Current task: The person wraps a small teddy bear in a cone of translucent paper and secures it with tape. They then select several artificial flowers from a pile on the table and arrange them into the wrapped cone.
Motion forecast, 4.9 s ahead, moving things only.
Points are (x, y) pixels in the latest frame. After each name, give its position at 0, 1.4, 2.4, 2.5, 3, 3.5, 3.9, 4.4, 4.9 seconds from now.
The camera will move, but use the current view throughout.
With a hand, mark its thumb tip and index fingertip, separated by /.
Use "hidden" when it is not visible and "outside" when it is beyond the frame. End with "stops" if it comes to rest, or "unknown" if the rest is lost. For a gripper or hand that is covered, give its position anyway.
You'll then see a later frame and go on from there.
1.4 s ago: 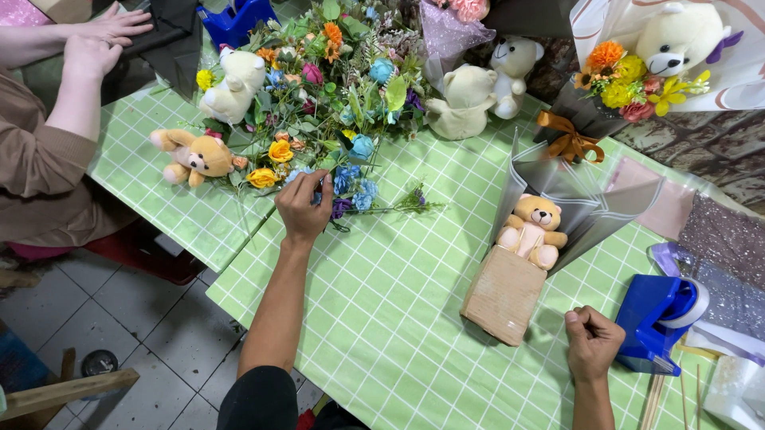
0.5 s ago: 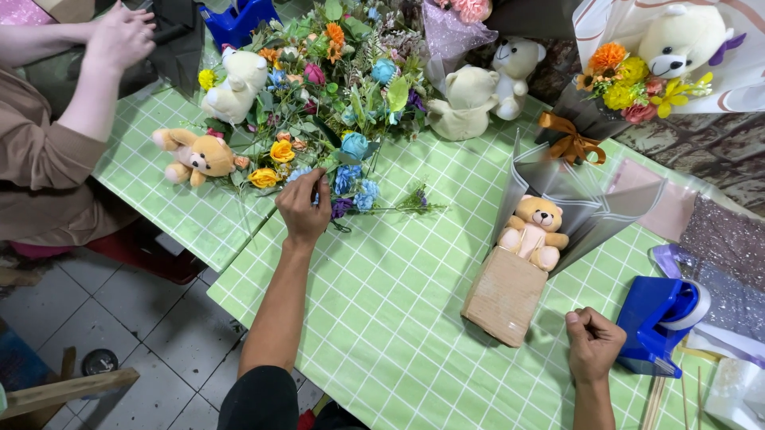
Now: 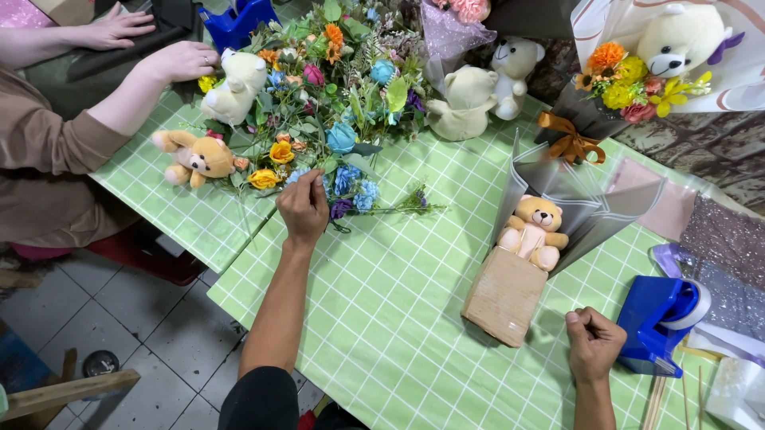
teal rose on stem: (341, 139) (355, 142) (395, 171) stops
left hand: (319, 177)/(321, 172) (329, 175)/(328, 172) (347, 184)/(346, 181) (348, 184)/(346, 181) (357, 193)/(353, 166) (368, 205)/(366, 180) (368, 204)/(364, 177) (363, 199)/(351, 162) (353, 147)/(343, 153)

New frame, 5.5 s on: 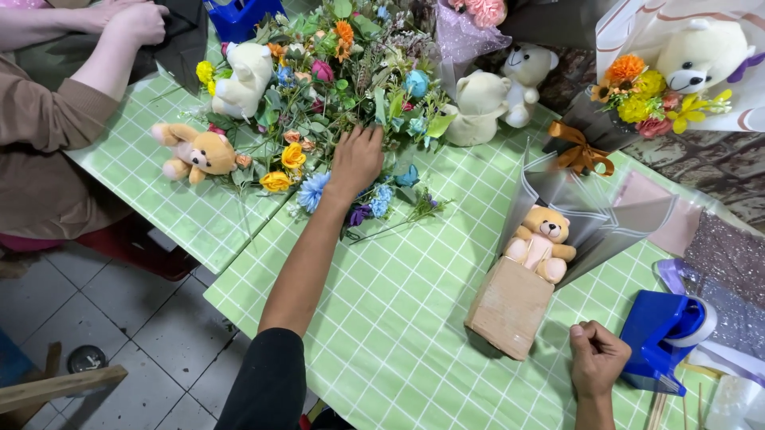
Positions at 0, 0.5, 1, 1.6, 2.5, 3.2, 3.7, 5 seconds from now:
teal rose with fern sprig: (416, 84) (415, 85) (367, 34) (374, 53) hidden (376, 101) hidden (242, 10)
light green leafy sprig: (392, 99) (377, 96) (292, 62) (317, 67) (343, 51) (322, 73) (326, 96) (326, 96)
left hand: (375, 144)/(380, 128) (379, 146)/(377, 143) (350, 111)/(354, 107) (350, 119)/(344, 110) (334, 102)/(339, 126) (324, 111)/(317, 109) (351, 147)/(346, 151) (321, 95)/(303, 93)

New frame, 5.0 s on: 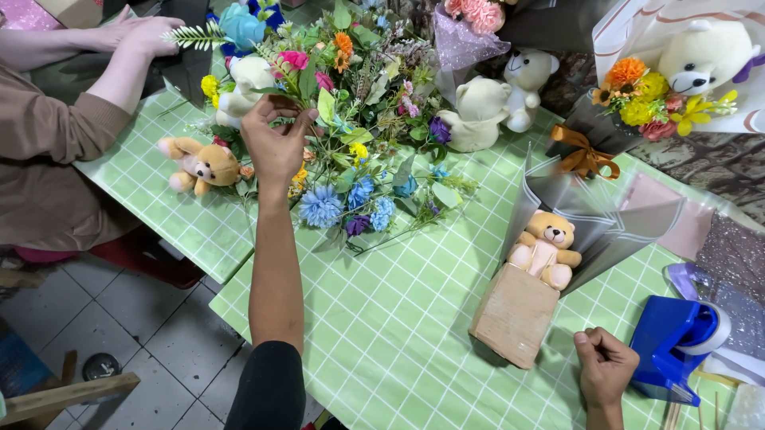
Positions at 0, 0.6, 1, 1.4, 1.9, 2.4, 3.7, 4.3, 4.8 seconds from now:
purple rose with dark leaves: (357, 226) (357, 226) (357, 226) (357, 226) (343, 222) (335, 175) (453, 299) stops
teal rose with fern sprig: (241, 26) (312, 44) (362, 80) (384, 113) (393, 133) stops
left hand: (320, 106)/(302, 105) (342, 131)/(327, 117) (342, 129)/(333, 126) (360, 163)/(358, 161) (315, 214)/(344, 204) (334, 185)/(341, 166) (406, 233)/(401, 230) (408, 157)/(412, 169) (420, 140)/(427, 127)

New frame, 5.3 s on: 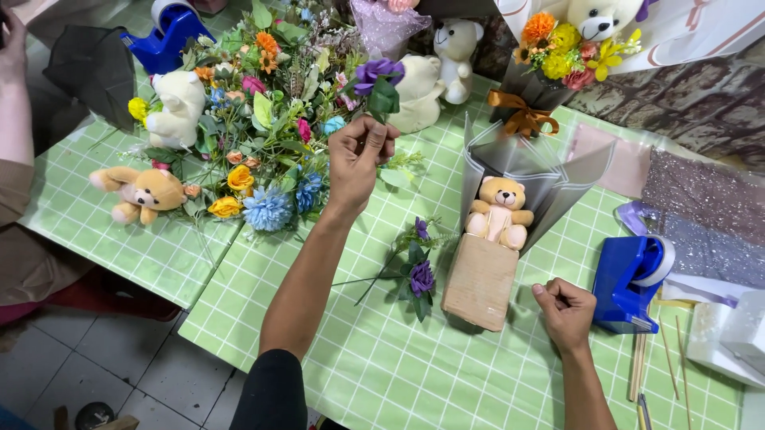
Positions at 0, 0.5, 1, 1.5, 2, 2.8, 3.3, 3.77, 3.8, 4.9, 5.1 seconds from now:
large purple rose: (378, 78) (412, 82) (337, 69) (431, 115) (403, 107) (371, 99) (395, 122) (402, 114) (402, 113) (367, 75) (344, 60)
left hand: (385, 125)/(393, 139) (384, 123)/(396, 119) (359, 117)/(365, 113) (393, 126)/(408, 128) (359, 121)/(373, 124) (340, 125)/(350, 140) (364, 126)/(369, 131) (365, 131)/(370, 134) (365, 131)/(369, 134) (341, 115)/(366, 123) (345, 123)/(359, 126)

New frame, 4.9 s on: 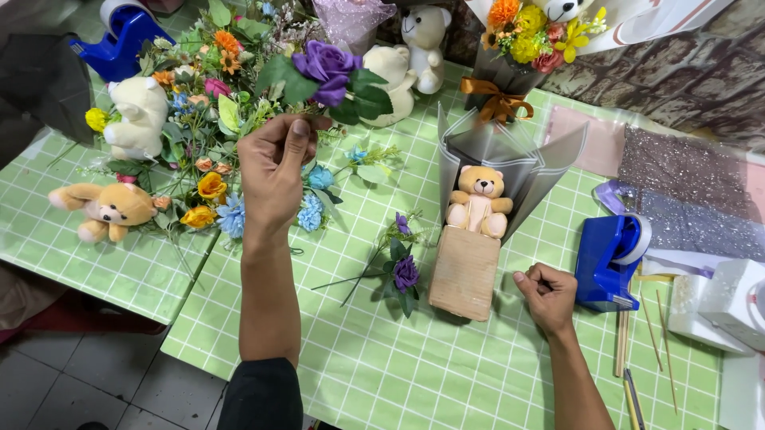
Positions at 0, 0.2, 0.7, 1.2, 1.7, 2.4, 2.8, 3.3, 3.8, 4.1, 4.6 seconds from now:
large purple rose: (326, 72) (300, 57) (278, 55) (280, 55) (272, 77) (250, 49) (265, 51) (263, 60) (305, 58) (347, 71) (347, 75)
left hand: (300, 116)/(328, 123) (306, 124)/(322, 126) (294, 119)/(315, 111) (293, 121)/(318, 117) (289, 124)/(317, 119) (294, 130)/(309, 110) (286, 123)/(305, 111) (279, 116)/(298, 114) (304, 112)/(315, 106) (332, 120)/(347, 108) (332, 122)/(344, 106)

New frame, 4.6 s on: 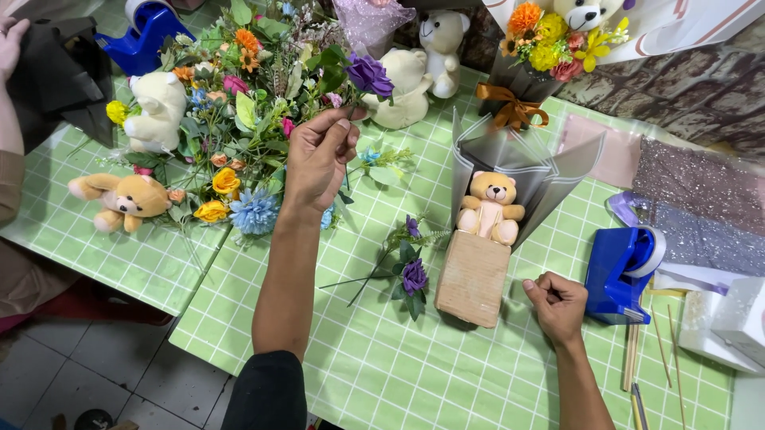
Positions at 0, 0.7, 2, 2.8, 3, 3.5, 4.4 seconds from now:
large purple rose: (367, 76) (378, 154) (386, 190) stops
teal rose with fern sprig: (319, 122) (319, 122) (302, 116) (317, 118) (316, 118) (365, 244) (365, 244)
teal rose on stem: (333, 176) (333, 176) (333, 176) (333, 176) (333, 176) (333, 176) (312, 115)
left hand: (349, 123)/(362, 108) (361, 186)/(370, 171) (287, 135)/(291, 131) (298, 143)/(301, 139) (305, 149)/(305, 144) (285, 195)/(298, 185) (304, 156)/(304, 153)

